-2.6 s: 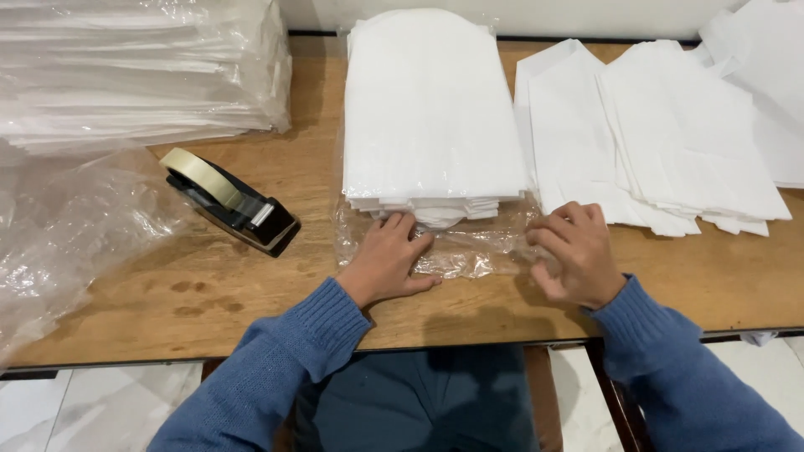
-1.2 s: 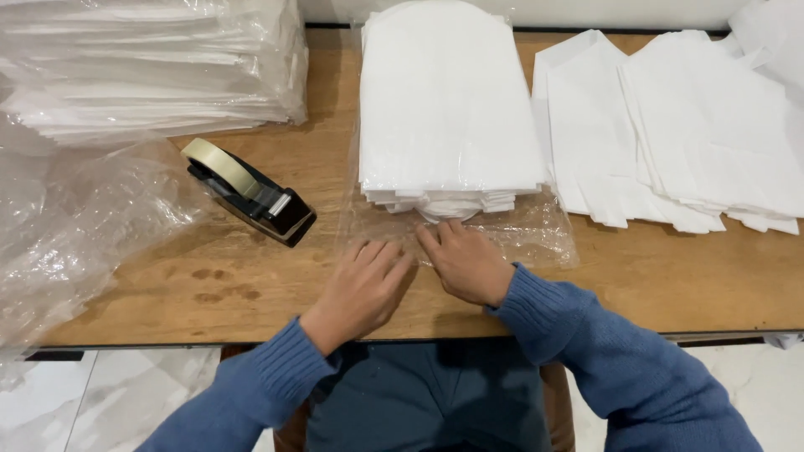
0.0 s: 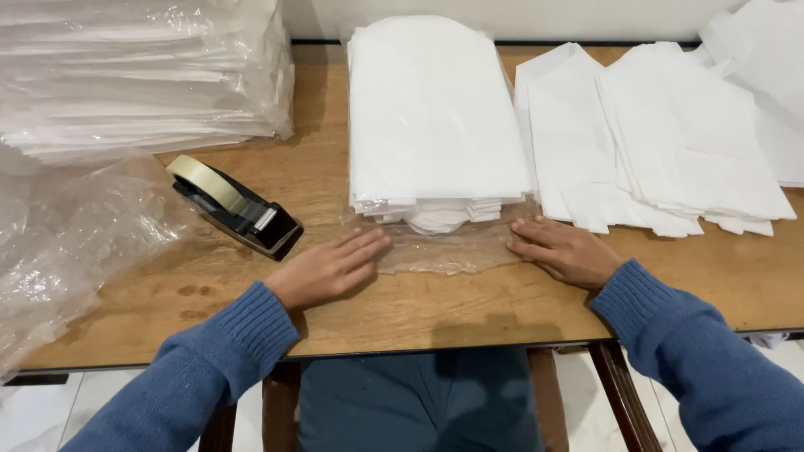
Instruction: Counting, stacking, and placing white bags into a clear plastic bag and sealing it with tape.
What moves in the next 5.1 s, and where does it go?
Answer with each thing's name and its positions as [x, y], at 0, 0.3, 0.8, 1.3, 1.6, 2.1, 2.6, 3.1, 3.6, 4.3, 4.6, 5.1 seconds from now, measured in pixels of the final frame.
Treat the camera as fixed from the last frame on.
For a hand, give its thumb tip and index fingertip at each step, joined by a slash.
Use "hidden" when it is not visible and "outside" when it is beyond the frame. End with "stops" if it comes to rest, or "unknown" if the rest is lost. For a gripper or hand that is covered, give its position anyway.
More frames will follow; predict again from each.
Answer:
clear plastic bag filled with white bags: [436, 136] [435, 133] [435, 130] [427, 129] [423, 134] [424, 135] [424, 134] [427, 132] [422, 132] stops
left hand: [368, 270]/[371, 264] [361, 252]/[364, 242] [342, 211]/[341, 204] [347, 173]/[338, 201] [348, 191]/[332, 212] [346, 198]/[329, 204] [453, 204]/[439, 178] [465, 189]/[447, 186] [460, 184]/[446, 187] stops
right hand: [525, 256]/[510, 245] [526, 260]/[517, 249] [554, 206]/[544, 213] [540, 170]/[528, 190] [516, 193]/[510, 211] [513, 195]/[506, 216] [514, 195]/[508, 217] [542, 187]/[541, 200] [570, 150]/[567, 145] [261, 200]/[269, 209] [248, 202]/[248, 208] [285, 230]/[288, 240]

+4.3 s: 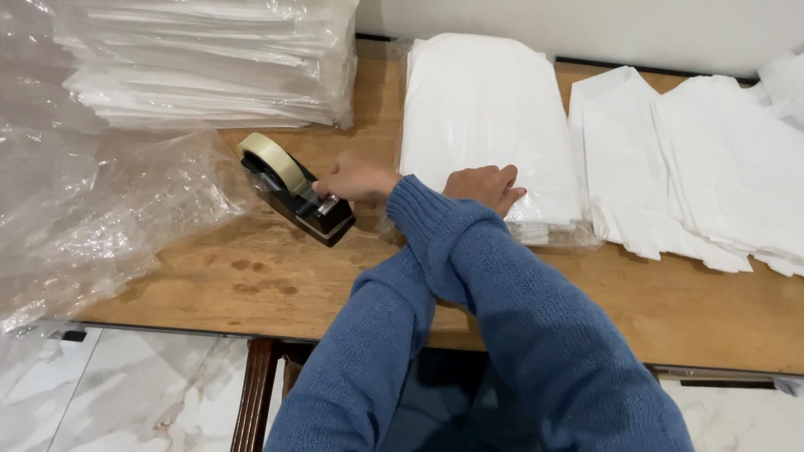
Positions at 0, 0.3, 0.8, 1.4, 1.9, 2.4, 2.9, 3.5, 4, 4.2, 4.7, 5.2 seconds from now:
strip of clear tape: hidden hidden [345, 220] [349, 206] [583, 201] [566, 199] [564, 206] [580, 167] [558, 176] [566, 173] [566, 179] [561, 174]
left hand: [523, 189]/[505, 188] [520, 190]/[505, 191] [521, 192]/[505, 191] [520, 191]/[503, 191] [524, 194]/[509, 195] [527, 194]/[511, 195] [526, 193]/[512, 194] [526, 192]/[512, 192] [527, 194]/[513, 192] [526, 194]/[513, 192] [529, 191]/[545, 168] [528, 190]/[536, 173]
right hand: [326, 188]/[330, 197] [323, 188]/[318, 194] [350, 220]/[350, 230] [357, 214]/[355, 218] [583, 206]/[582, 201] [566, 201]/[572, 195] [589, 198]/[596, 183] [624, 176]/[622, 159] [562, 182]/[566, 185] [575, 181]/[577, 179] [577, 186]/[582, 181] [582, 177]/[600, 183]

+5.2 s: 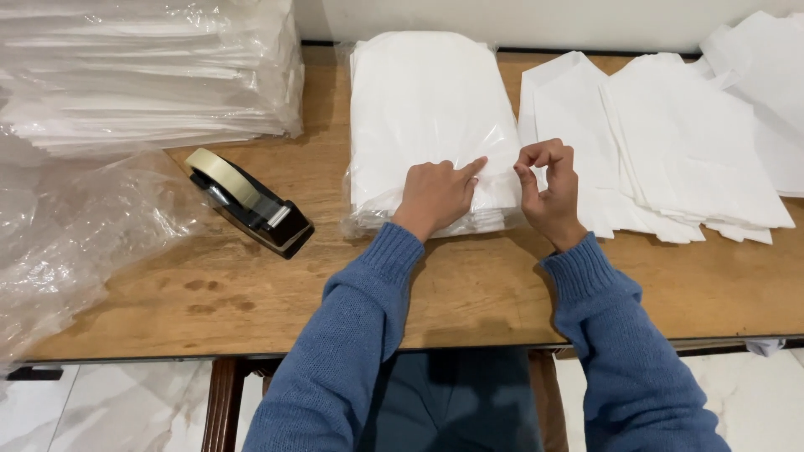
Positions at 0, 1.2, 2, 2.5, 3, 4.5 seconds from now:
strip of clear tape: hidden hidden hidden [284, 235] [288, 249] [537, 157]
left hand: [473, 180]/[481, 162] [450, 192]/[457, 147] [278, 239]/[232, 205] [284, 241]/[266, 212] [281, 242]/[264, 213] [406, 203]/[392, 219]
right hand: [521, 162]/[536, 166] [564, 131]/[572, 120] [263, 202]/[271, 209] [292, 239]/[295, 248] [297, 253]/[297, 260] [534, 169]/[554, 152]

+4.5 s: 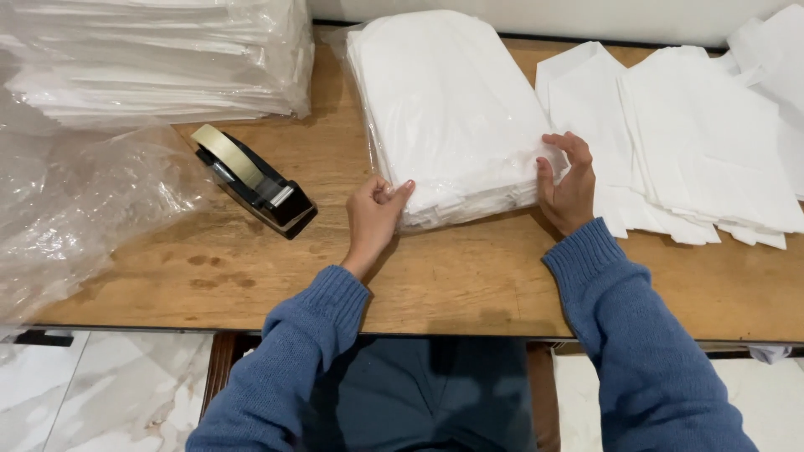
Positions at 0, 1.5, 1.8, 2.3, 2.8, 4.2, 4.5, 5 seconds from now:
strip of clear tape: [544, 146] [403, 182] [408, 191] [398, 166] hidden hidden hidden hidden
strip of clear tape: hidden hidden hidden hidden hidden [296, 207] [302, 213] [466, 190]
left hand: [410, 188]/[394, 203] [404, 180]/[400, 196] [402, 177]/[400, 194] [401, 179]/[401, 197] [393, 180]/[394, 195] [283, 219]/[276, 195] [283, 218]/[274, 194] [401, 203]/[395, 174]
right hand: [541, 158]/[563, 141] [407, 192]/[408, 158] [402, 198]/[419, 185] [429, 164]/[416, 136] [401, 137]/[407, 112] [301, 220]/[299, 219] [315, 217]/[314, 221] [472, 186]/[467, 188]

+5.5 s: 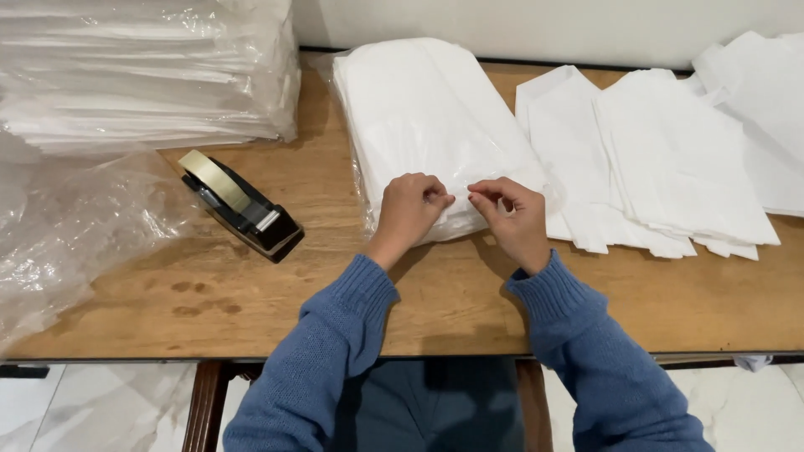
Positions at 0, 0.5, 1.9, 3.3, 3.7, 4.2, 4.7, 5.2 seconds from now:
clear plastic bag filled with white bags: [435, 136] [431, 134] [428, 137] [419, 148] [422, 186] [455, 211] [459, 204] [446, 17]
strip of clear tape: [462, 192] [452, 191] [438, 187] hidden hidden hidden hidden hidden
left hand: [450, 199]/[445, 198] [447, 194]/[437, 189] [438, 198]/[432, 195] [377, 157]/[336, 135] [408, 221]/[354, 212] [451, 302]/[454, 203] [370, 263]/[363, 158] [280, 70]/outside
right hand: [470, 195]/[471, 189] [455, 190]/[461, 185] [460, 176]/[460, 159] [468, 152]/[503, 128] [509, 150]/[531, 127] [577, 243]/[600, 210] [516, 295]/[549, 230] [611, 128]/[703, 70]

